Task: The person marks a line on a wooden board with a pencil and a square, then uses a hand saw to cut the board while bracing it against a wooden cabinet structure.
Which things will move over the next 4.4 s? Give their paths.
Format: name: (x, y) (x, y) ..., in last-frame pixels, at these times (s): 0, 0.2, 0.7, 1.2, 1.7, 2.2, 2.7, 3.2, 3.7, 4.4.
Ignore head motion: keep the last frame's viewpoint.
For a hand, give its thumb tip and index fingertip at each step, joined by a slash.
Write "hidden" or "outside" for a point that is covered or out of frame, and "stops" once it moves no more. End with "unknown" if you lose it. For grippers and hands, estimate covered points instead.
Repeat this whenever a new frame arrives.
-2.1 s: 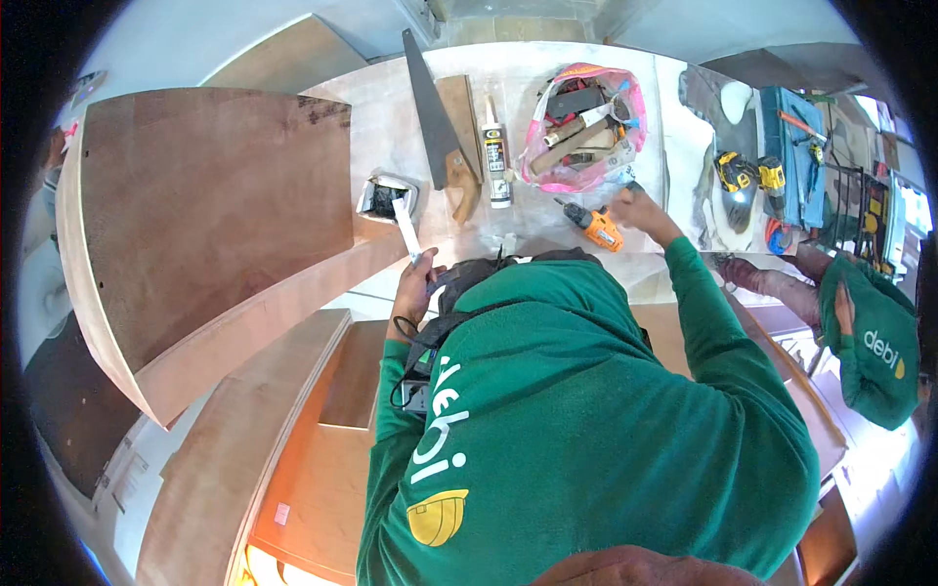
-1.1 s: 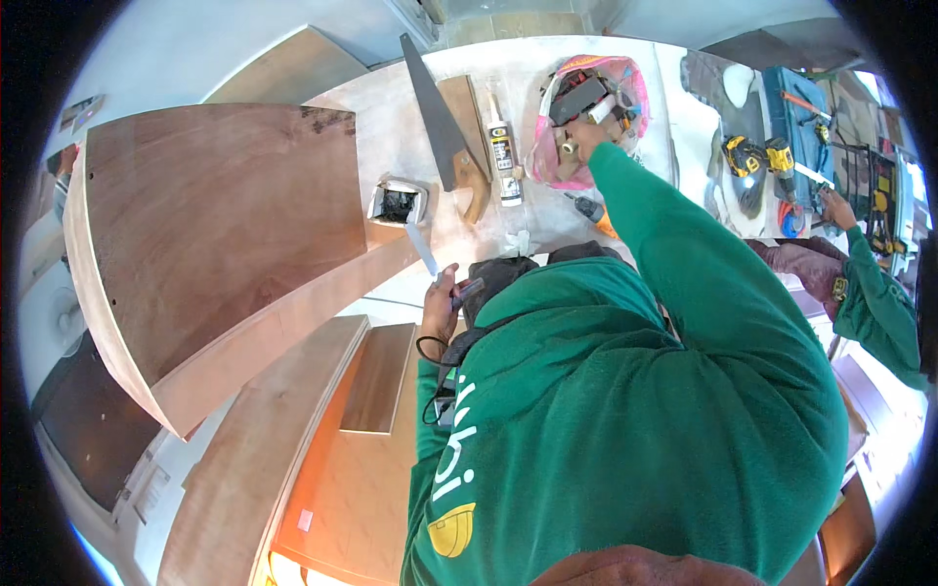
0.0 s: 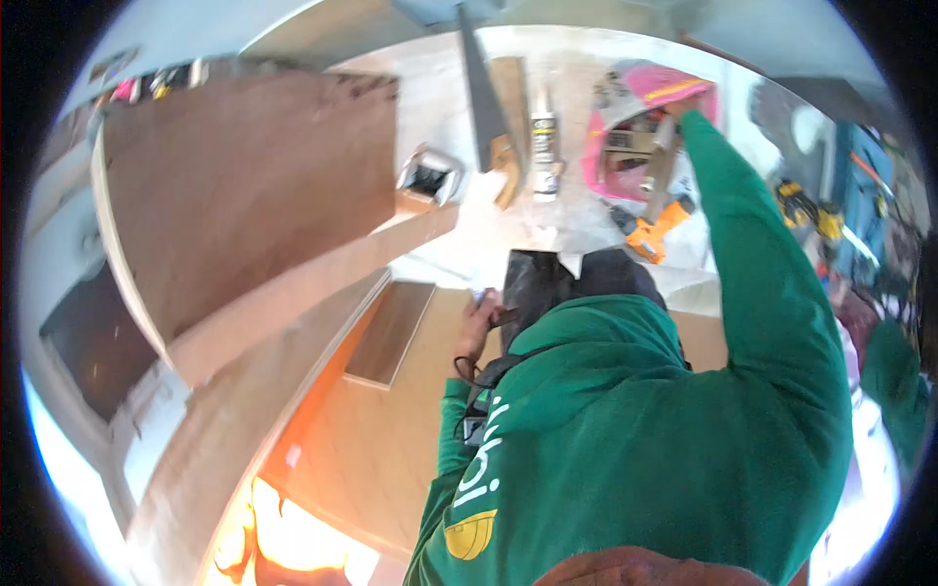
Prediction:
metal try square: (478, 293) (483, 271) (481, 249) (408, 322) (413, 362) (272, 405) (240, 415) (184, 442) (146, 340) (143, 306)
black pencil with yellow end: hidden hidden hidden hidden hidden hidden (259, 406) (229, 336) (242, 355) (372, 407)
long narrow wooden board: (308, 289) (308, 289) (308, 289) (308, 289) (281, 266) (268, 248) (172, 406) (161, 349) (159, 349) (181, 368)
left hand: (490, 292)/(497, 300) (499, 288)/(508, 290) (491, 275)/(494, 280) (415, 335)/(424, 335) (394, 357)/(397, 350) (286, 410)/(279, 389) (258, 411)/(247, 406) (192, 430)/(184, 426) (161, 344)/(156, 329) (147, 316)/(148, 300)
right hand: (658, 96)/(662, 88) (697, 86)/(700, 74) (709, 104)/(710, 87) (471, 208)/(473, 193) (307, 275)/(279, 208) (334, 286)/(343, 229) (181, 388)/(187, 348) (155, 325)/(163, 309) (183, 340)/(192, 318) (359, 449)/(354, 386)

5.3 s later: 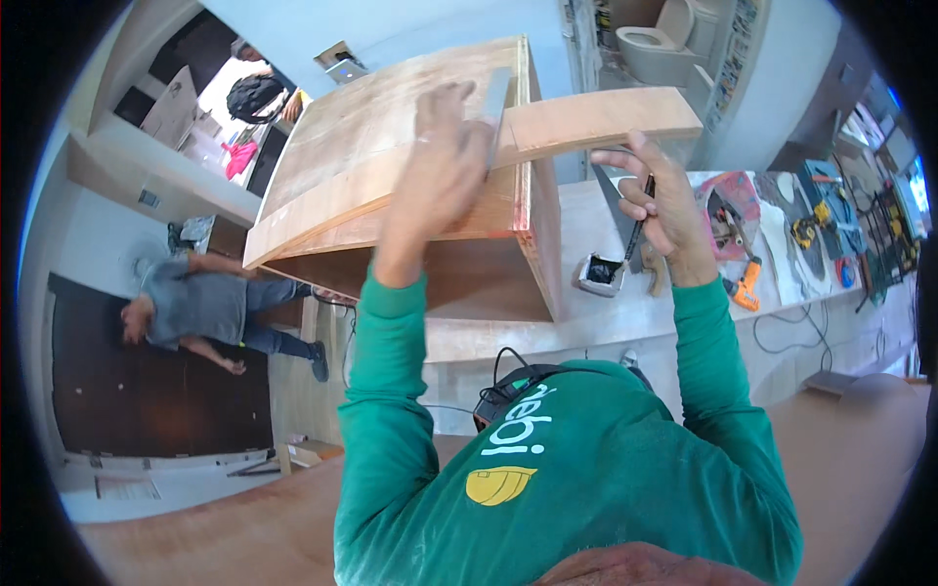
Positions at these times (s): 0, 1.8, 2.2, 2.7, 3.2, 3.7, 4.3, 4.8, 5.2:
black pencil with yellow end: (640, 220) (631, 279) (646, 269) (651, 262) (644, 252) (730, 176) (566, 97) (567, 105) (565, 112)
left hand: (500, 137)/(483, 101) (503, 190)/(514, 156) (502, 193)/(513, 154) (495, 200)/(506, 150) stops
right hand: (636, 137)/(617, 141) (633, 291)/(613, 277) (646, 279)/(625, 265) (652, 271)/(629, 257) (646, 268)/(623, 253) (697, 170)/(688, 171) (557, 100)/(558, 96) (553, 105)/(555, 112) (555, 111)/(557, 120)

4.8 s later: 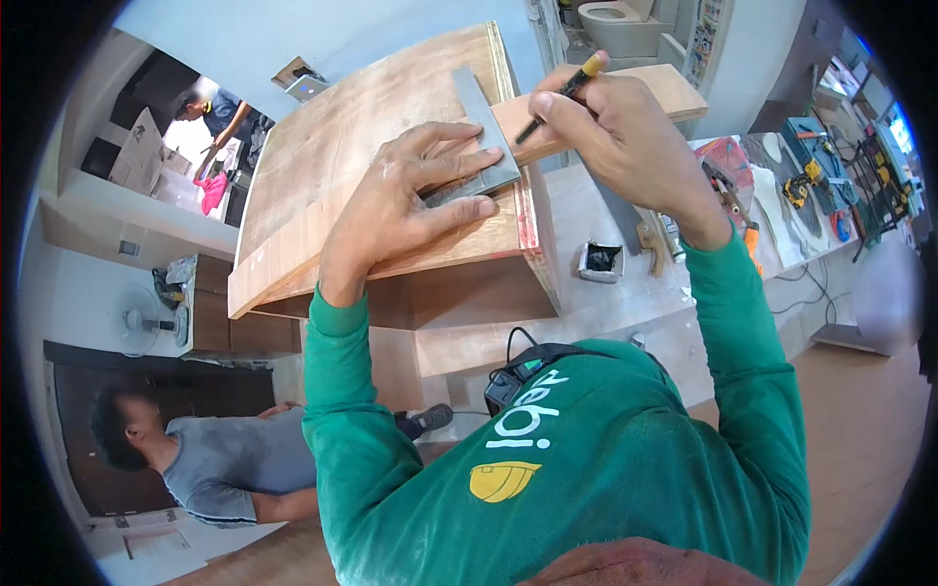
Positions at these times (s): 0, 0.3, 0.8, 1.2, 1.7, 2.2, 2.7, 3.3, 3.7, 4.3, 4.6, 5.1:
metal try square: (485, 126) (487, 125) (485, 126) (487, 129) (484, 118) (486, 119) (480, 137) (508, 138) (619, 132) (632, 105) (579, 99) (580, 91)
black pencil with yellow end: (560, 98) (560, 108) (529, 93) (590, 142) (594, 125) (610, 145) (634, 185) (661, 231) (690, 225) (683, 192) (638, 185) (643, 174)
long narrow wooden board: (457, 149) (459, 146) (446, 152) (449, 157) (462, 136) (453, 157) (483, 162) (480, 160) (487, 165) (585, 146) (586, 141) (567, 132)
left hand: (487, 209)/(493, 155) (489, 208)/(494, 154) (489, 209)/(493, 154) (488, 206)/(494, 151) (482, 190)/(484, 144) (473, 197)/(474, 153) (466, 212)/(462, 169) (488, 229)/(487, 176) (485, 221)/(476, 145) (592, 199)/(585, 124) (589, 226)/(589, 132) (582, 204)/(577, 131)
right hand: (545, 100)/(545, 106) (550, 108)/(550, 116) (520, 99)/(515, 92) (575, 139)/(573, 128) (616, 117)/(608, 98) (633, 138)/(624, 115) (657, 178)/(646, 144) (603, 233)/(610, 205) (642, 214)/(624, 215) (643, 185)/(630, 188) (608, 177)/(595, 175) (610, 167)/(593, 165)

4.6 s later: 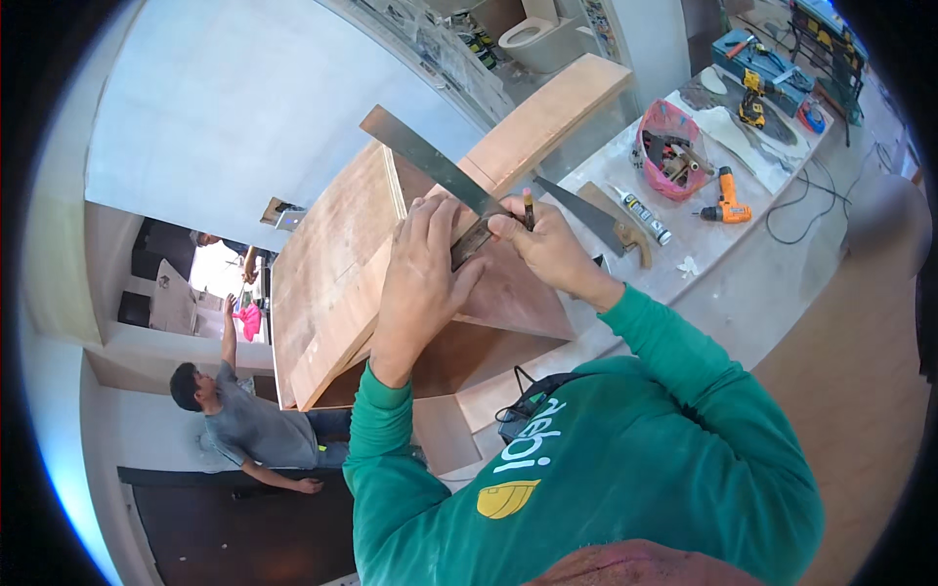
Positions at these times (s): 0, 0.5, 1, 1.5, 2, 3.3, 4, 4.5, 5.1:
metal try square: (444, 171) (444, 162) (451, 155) (438, 151) (408, 164) (387, 188) (380, 187) (395, 175) (718, 203)
black pencil with yellow end: (528, 211) (529, 199) (536, 191) (528, 186) (504, 188) (568, 198) (533, 215) (509, 197) (745, 278)
long narrow wooden board: (447, 208) (433, 208) (412, 230) (418, 220) (447, 178) (454, 164) (450, 163) (455, 157) (423, 180)
left hand: (492, 268)/(451, 198) (479, 253)/(445, 201) (481, 248)/(458, 195) (479, 230)/(450, 197) (463, 230)/(466, 183) (457, 226)/(461, 187) (451, 225)/(457, 185) (459, 224)/(458, 185) (437, 184)/(391, 163)
right hand: (493, 220)/(491, 221) (493, 211)/(487, 214) (496, 201)/(497, 214) (489, 201)/(492, 215) (469, 199)/(462, 204) (541, 177)/(518, 185) (507, 211)/(491, 190) (480, 192)/(466, 199) (735, 268)/(728, 266)

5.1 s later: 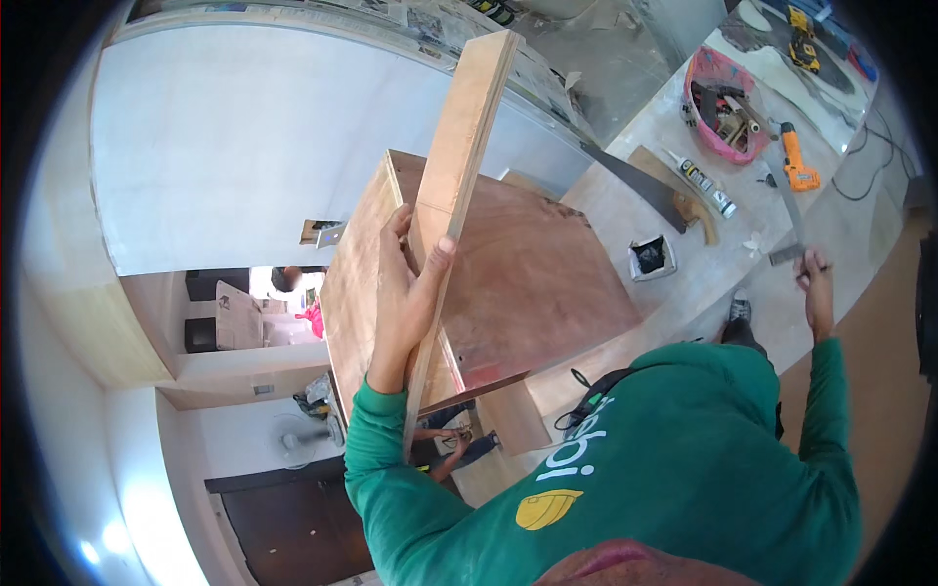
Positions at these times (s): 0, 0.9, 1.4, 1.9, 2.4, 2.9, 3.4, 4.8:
metal try square: (791, 220) (739, 191) hidden hidden hidden (738, 184) stops
long narrow wooden board: (435, 234) (435, 201) (426, 259) (433, 287) (425, 272) (403, 288) (422, 278) (405, 286)
hand saw with wooden handle: (649, 190) (649, 190) (646, 196) (691, 210) (760, 307) (779, 311) (769, 308) (752, 271)
left hand: (451, 241)/(399, 212) (456, 272)/(388, 240) (466, 226)/(397, 188) (493, 195)/(442, 172) (495, 202)/(447, 169) (454, 220)/(414, 192) (487, 207)/(435, 181) (470, 204)/(412, 187)
right hand: (805, 252)/(797, 247) (756, 209)/(773, 205) (701, 218)/(703, 219) (759, 209)/(762, 216) (825, 296)/(829, 306) (829, 330)/(831, 340) (836, 326)/(840, 335) (848, 242)/(846, 237)

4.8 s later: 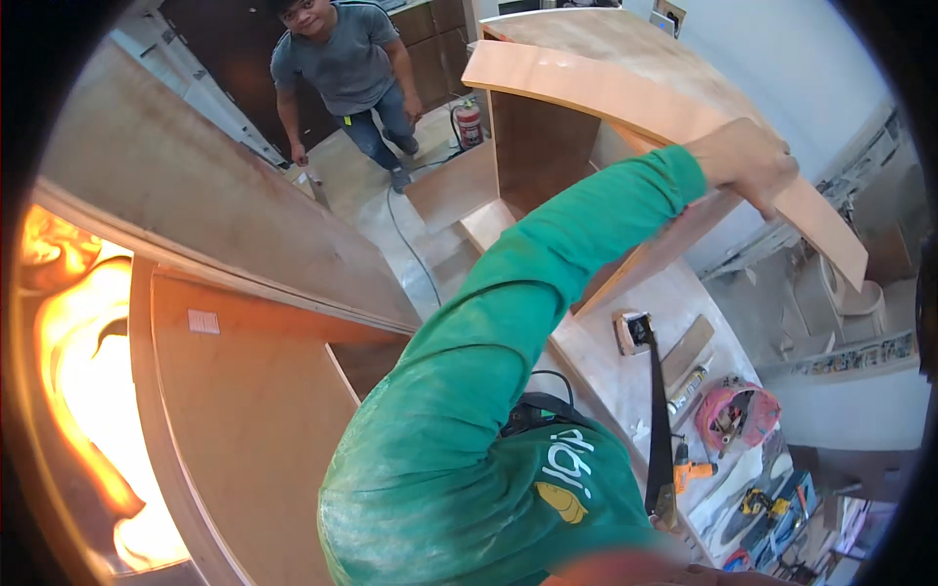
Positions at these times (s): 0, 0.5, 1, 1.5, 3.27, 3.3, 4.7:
long narrow wooden board: (689, 125) (694, 126) (689, 130) (700, 142) (690, 132) (685, 130) (562, 354)
hand saw with wooden handle: (660, 432) (693, 437) (693, 424) (711, 424) (782, 409) (785, 412) (732, 376)
left hand: (764, 217)/(777, 171) (746, 196)/(762, 140) (748, 193)/(750, 130) (753, 197)/(754, 134) (744, 186)/(756, 130) (742, 184)/(754, 128) (577, 365)/(568, 331)
right hand: (655, 517)/(656, 515) (678, 473)/(677, 469) (679, 453)/(677, 447) (701, 457)/(707, 453) (694, 460)/(693, 466) (695, 464)/(694, 469) (746, 456)/(741, 463)

